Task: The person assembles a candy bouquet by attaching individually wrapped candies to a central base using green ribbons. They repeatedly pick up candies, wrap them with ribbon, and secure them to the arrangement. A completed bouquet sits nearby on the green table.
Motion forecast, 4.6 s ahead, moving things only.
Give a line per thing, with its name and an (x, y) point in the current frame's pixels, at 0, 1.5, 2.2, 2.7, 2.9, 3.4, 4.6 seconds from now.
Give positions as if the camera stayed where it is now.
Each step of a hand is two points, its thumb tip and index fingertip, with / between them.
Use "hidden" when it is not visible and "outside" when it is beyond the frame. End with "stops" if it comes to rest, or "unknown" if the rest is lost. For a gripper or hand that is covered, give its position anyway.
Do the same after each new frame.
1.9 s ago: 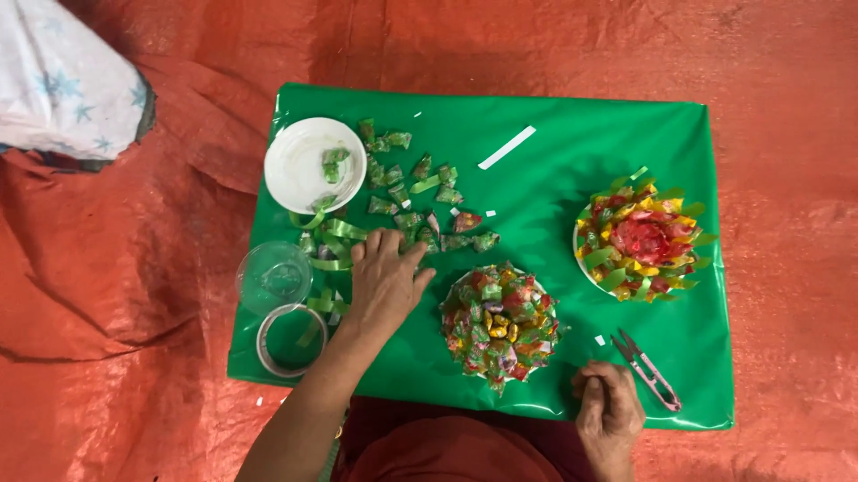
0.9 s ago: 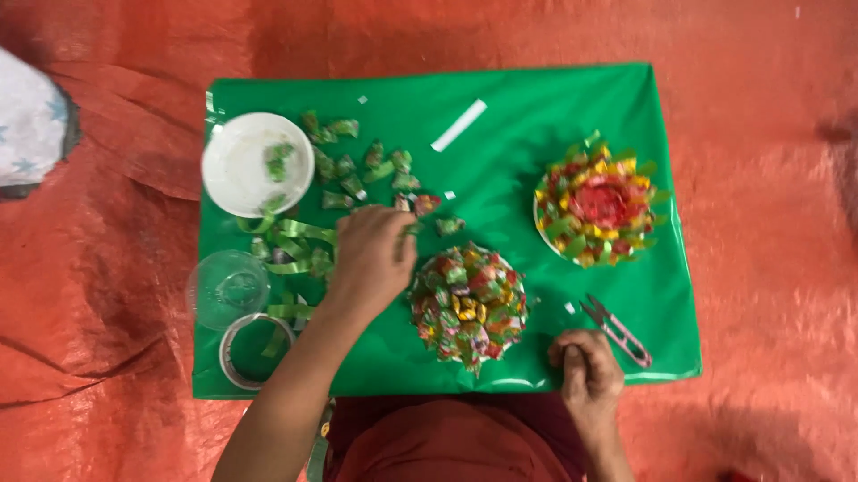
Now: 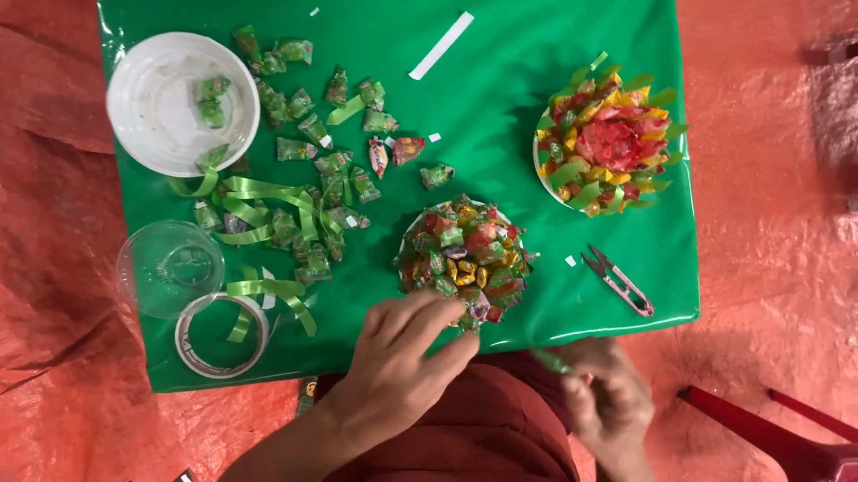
left hand: (457, 327)/(466, 347) (461, 291)/(447, 300) (446, 323)/(437, 317) (464, 315)/(452, 326) (467, 314)/(454, 327) (474, 327)/(458, 318) (352, 184)/(356, 180)
right hand: (569, 375)/(566, 371) (464, 323)/(472, 314) (488, 336)/(498, 326) (497, 334)/(501, 319) (495, 328)/(504, 317) (490, 319)/(492, 301) (547, 336)/(542, 328)

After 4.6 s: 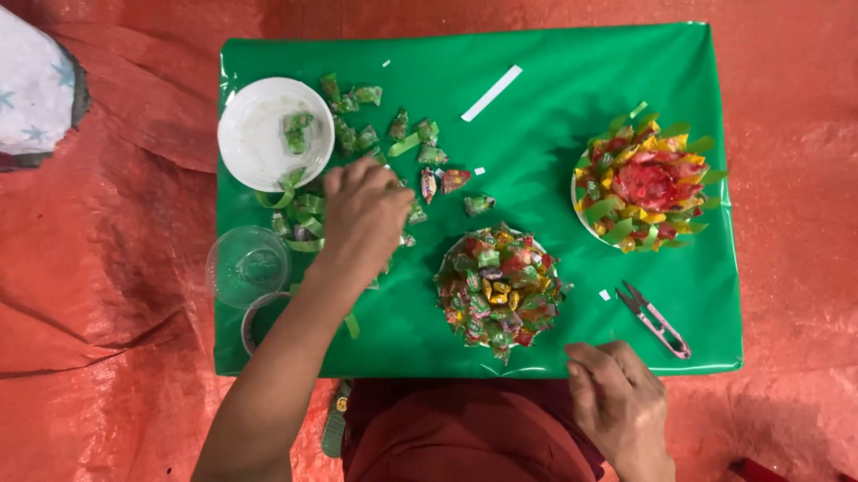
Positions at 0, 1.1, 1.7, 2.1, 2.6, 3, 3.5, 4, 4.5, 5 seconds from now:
green wrapped candy: (416, 212) (536, 441) (539, 344) (533, 329) hidden hidden hidden hidden hidden hidden
left hand: (403, 207)/(407, 203) (530, 442)/(531, 443) (525, 325)/(515, 331) (522, 328)/(511, 328) (520, 317)/(506, 327) (521, 327)/(512, 319) (504, 343)/(492, 345) (503, 346)/(501, 331) (478, 337)/(467, 342) (481, 334)/(472, 340)
right hand: (574, 361)/(569, 354) (555, 459)/(547, 444) (554, 361)/(555, 358) (541, 339)/(534, 334) (533, 331)/(529, 329) (522, 340)/(530, 325) (534, 339)/(539, 337) (531, 328)/(526, 331) (533, 357)/(540, 349) (503, 336)/(506, 341)

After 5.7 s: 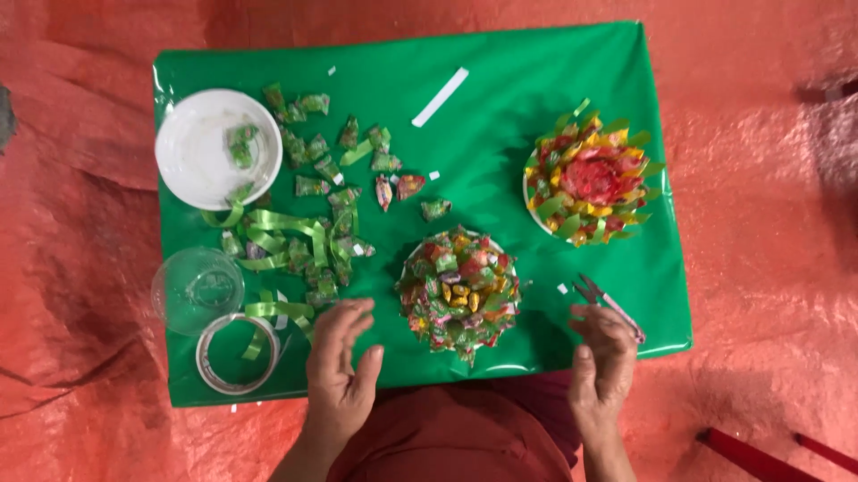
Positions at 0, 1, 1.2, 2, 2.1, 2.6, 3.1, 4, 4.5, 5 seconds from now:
green wrapped candy: hidden hidden hidden hidden hidden hidden (299, 187) (581, 356) (368, 235) (376, 231)
left hand: (374, 347)/(358, 309) (376, 353)/(366, 315) (379, 350)/(368, 314) (381, 346)/(375, 314) (352, 340)/(348, 317) (248, 157)/(255, 157) (306, 192)/(296, 173) (339, 303)/(339, 276) (368, 376)/(379, 349) (229, 231)/(227, 226)
right hand: (586, 350)/(601, 325) (584, 330)/(593, 315) (589, 336)/(596, 315) (592, 332)/(590, 326) (589, 336)/(595, 314) (592, 323)/(597, 299) (595, 332)/(589, 320) (600, 362)/(599, 351) (382, 227)/(366, 221) (374, 201)/(353, 199)

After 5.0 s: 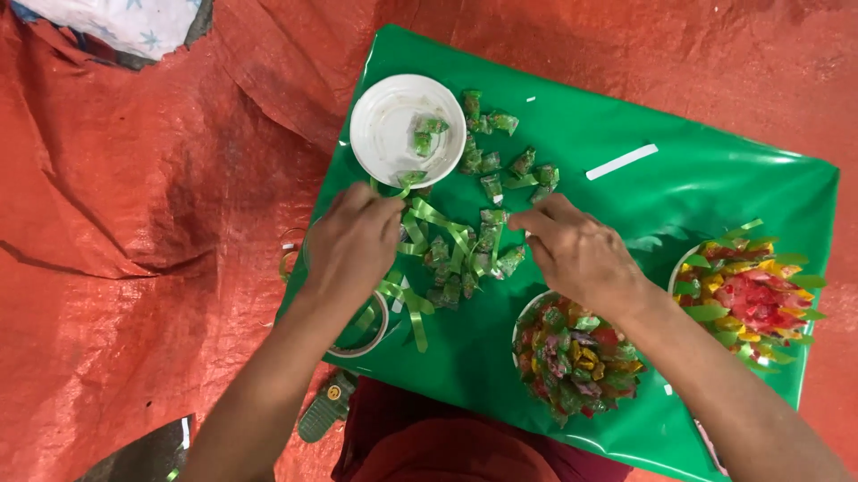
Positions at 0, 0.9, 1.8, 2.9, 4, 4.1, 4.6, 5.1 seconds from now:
pink thread snips: (706, 439) (706, 439) (706, 439) (706, 439) outside outside outside outside
green ribbon strip: (440, 220) (524, 301) outside (670, 476) outside outside outside outside
left hand: (396, 210)/(396, 205) (495, 308)/(484, 321) outside/(603, 466) outside outside/(668, 469) outside/(671, 469) outside outside
right hand: (535, 236)/(513, 226) (554, 370)/(568, 302) outside outside outside outside outside outside

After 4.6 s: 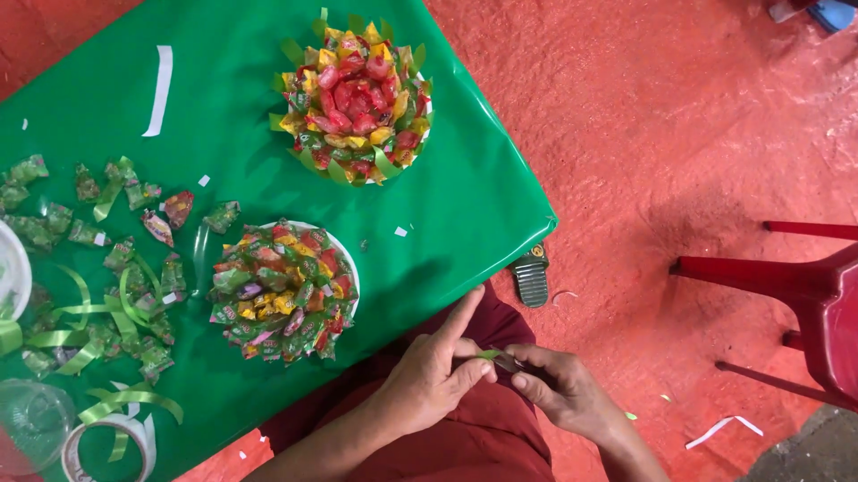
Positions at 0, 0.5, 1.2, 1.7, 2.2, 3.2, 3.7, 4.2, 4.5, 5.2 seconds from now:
pink thread snips: (520, 366) (511, 368) (528, 273) (473, 205) stops
green ribbon strip: (485, 355) (479, 357) (447, 400) (433, 323) (403, 283) (364, 264) (351, 267) stops
green ribbon strip: (145, 398) (145, 398) (145, 398) (145, 398) (145, 398) (145, 398) (145, 398) (145, 398) (154, 397) (272, 444)
left hand: (493, 366)/(480, 283) (487, 366)/(475, 286) (474, 372)/(486, 361) (405, 324)/(413, 303) (391, 393)/(413, 343) (209, 413)/(211, 393) (171, 422)/(161, 392) (70, 441)/(61, 432) (112, 406)/(100, 414) outside/(193, 457)
right hand: (514, 380)/(494, 365) (500, 381)/(479, 370) (529, 286)/(522, 266) (440, 345)/(452, 315) (416, 282)/(421, 291) (358, 271)/(367, 278) (409, 276)/(401, 264) (411, 312)/(405, 309) (400, 331)/(392, 325) (256, 464)/(282, 467)

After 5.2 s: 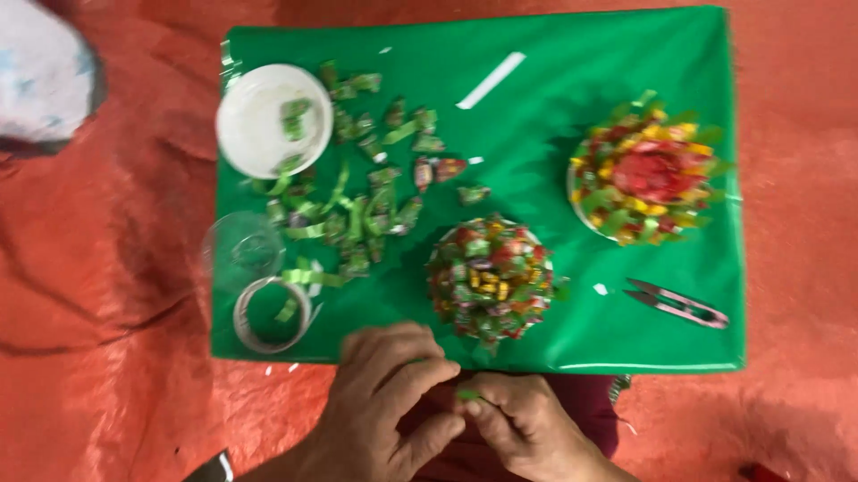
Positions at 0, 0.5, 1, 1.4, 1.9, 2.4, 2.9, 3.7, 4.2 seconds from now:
pink thread snips: (678, 305) (678, 305) (682, 396) (637, 450) (643, 457) (633, 449) (675, 303) (657, 275) (657, 275)
green ribbon strip: (466, 395) (573, 481) (584, 428) (580, 431) (580, 438) (574, 443) (604, 450) (576, 411) (576, 362)
left hand: (459, 419)/(452, 369) (607, 471)/(602, 479) (610, 422)/(607, 425) (613, 429)/(611, 421) (613, 435)/(610, 433) (614, 436)/(613, 434) (615, 427)/(616, 427) (550, 397)/(541, 402) (380, 253)/(395, 237)
right hand: (467, 404)/(462, 418) (718, 387)/(711, 364) (711, 415)/(671, 404) (646, 465)/(618, 443) (632, 457)/(605, 434) (631, 458)/(606, 429) (664, 318)/(692, 280) (588, 408)/(589, 422) (581, 359)/(553, 351)

